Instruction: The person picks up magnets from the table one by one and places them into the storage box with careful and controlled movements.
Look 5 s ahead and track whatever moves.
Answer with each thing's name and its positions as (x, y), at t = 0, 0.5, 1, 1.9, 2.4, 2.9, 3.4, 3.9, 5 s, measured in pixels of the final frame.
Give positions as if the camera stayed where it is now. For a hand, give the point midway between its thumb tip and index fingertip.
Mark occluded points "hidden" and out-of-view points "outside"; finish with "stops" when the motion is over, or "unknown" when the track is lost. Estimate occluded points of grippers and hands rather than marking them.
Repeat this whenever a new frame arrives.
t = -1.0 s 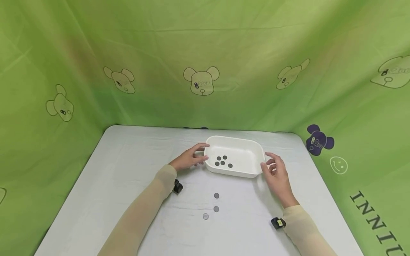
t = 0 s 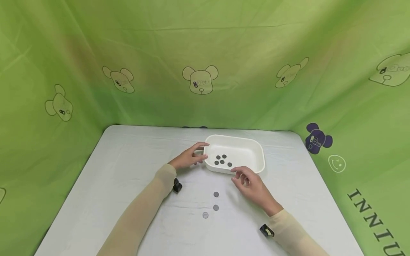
small round gray magnet: (216, 194) (216, 194) (216, 194) (216, 194) (216, 194) (216, 196) (216, 197) (215, 198) (220, 180)
right hand: (243, 175) (232, 186) (227, 191) (225, 194) (226, 196) (227, 197) (225, 198) (224, 200) (230, 182)

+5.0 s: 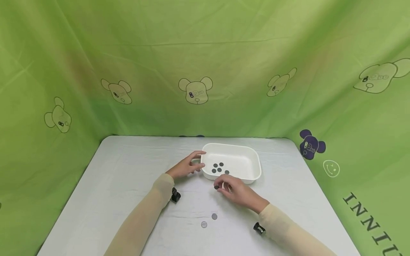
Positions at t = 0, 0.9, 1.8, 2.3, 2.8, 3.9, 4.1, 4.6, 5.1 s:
small round gray magnet: (217, 187) (228, 166) (230, 163) (231, 166) stops
right hand: (227, 188) (239, 168) (241, 164) (242, 167) (243, 167) (242, 162) (241, 161) (239, 162) (234, 170)

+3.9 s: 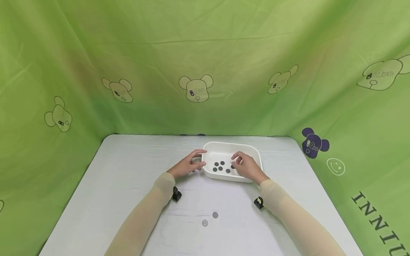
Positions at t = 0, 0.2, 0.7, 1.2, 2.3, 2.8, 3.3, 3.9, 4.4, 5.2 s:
right hand: (243, 161) (242, 159) (240, 161) (235, 169) (224, 202) (224, 208) (225, 211) (226, 213) stops

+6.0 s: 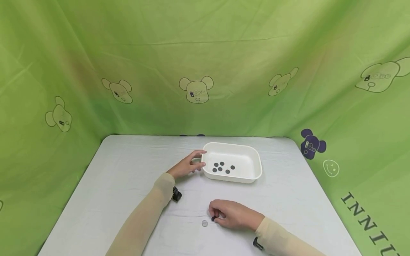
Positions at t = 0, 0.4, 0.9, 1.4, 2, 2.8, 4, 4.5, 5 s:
small round gray magnet: (213, 218) (213, 219) (212, 218) (215, 208) (220, 190) (227, 170) (231, 156) (231, 158) (231, 160)
right hand: (224, 218) (223, 219) (223, 218) (226, 208) (231, 191) (239, 171) (243, 157) (243, 158) (242, 161)

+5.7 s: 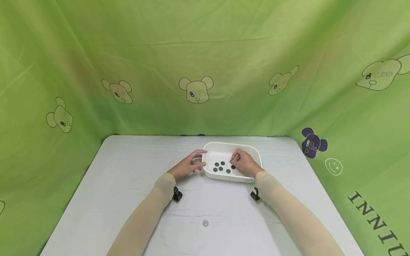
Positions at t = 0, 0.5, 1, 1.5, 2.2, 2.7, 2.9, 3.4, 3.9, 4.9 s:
right hand: (243, 160) (244, 160) (242, 156) (238, 160) (232, 176) (222, 195) (220, 202) (216, 218) (216, 224) (216, 224)

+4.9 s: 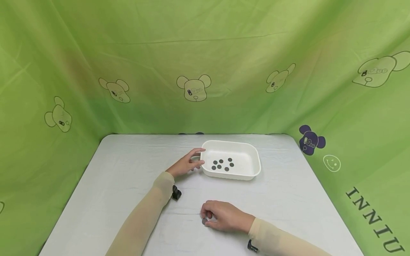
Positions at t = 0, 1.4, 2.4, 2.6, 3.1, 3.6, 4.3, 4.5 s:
small round gray magnet: (204, 221) (204, 223) (209, 203) (212, 195) (221, 175) (229, 159) (235, 161) (235, 161)
right hand: (215, 221) (214, 224) (221, 203) (224, 195) (233, 175) (240, 160) (246, 161) (246, 162)

